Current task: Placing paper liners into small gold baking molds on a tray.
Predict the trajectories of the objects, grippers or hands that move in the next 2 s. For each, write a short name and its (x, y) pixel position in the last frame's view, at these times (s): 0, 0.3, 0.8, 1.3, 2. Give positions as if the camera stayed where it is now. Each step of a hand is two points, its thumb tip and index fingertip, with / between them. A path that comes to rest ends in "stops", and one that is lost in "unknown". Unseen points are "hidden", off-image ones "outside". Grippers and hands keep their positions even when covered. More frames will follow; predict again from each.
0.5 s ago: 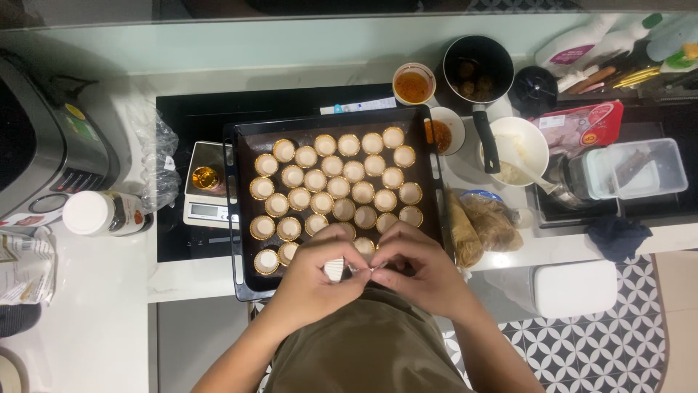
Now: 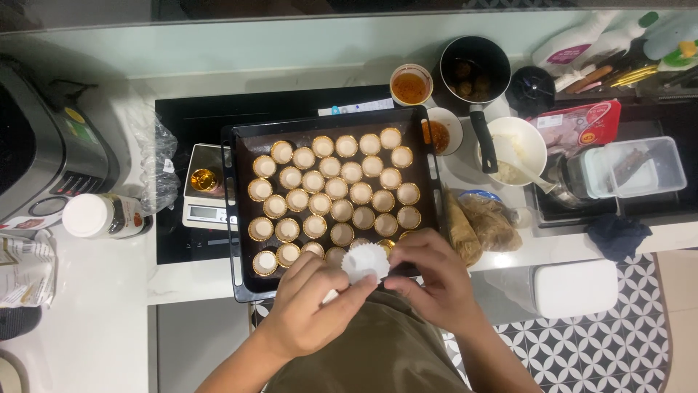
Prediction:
stack of white paper liners: (330, 295) (342, 287) hidden hidden (354, 250)
single white paper liner: (365, 263) (375, 249) (384, 246) (383, 248) (379, 255)
left hand: (365, 289)/(370, 278) (377, 294)/(376, 273) (365, 270)/(379, 254) (367, 265)/(371, 250) (353, 242)/(363, 222)
right hand: (386, 285)/(396, 255) (394, 266)/(393, 252) (393, 257)/(395, 250) (379, 278)/(386, 249) (362, 272)/(367, 256)

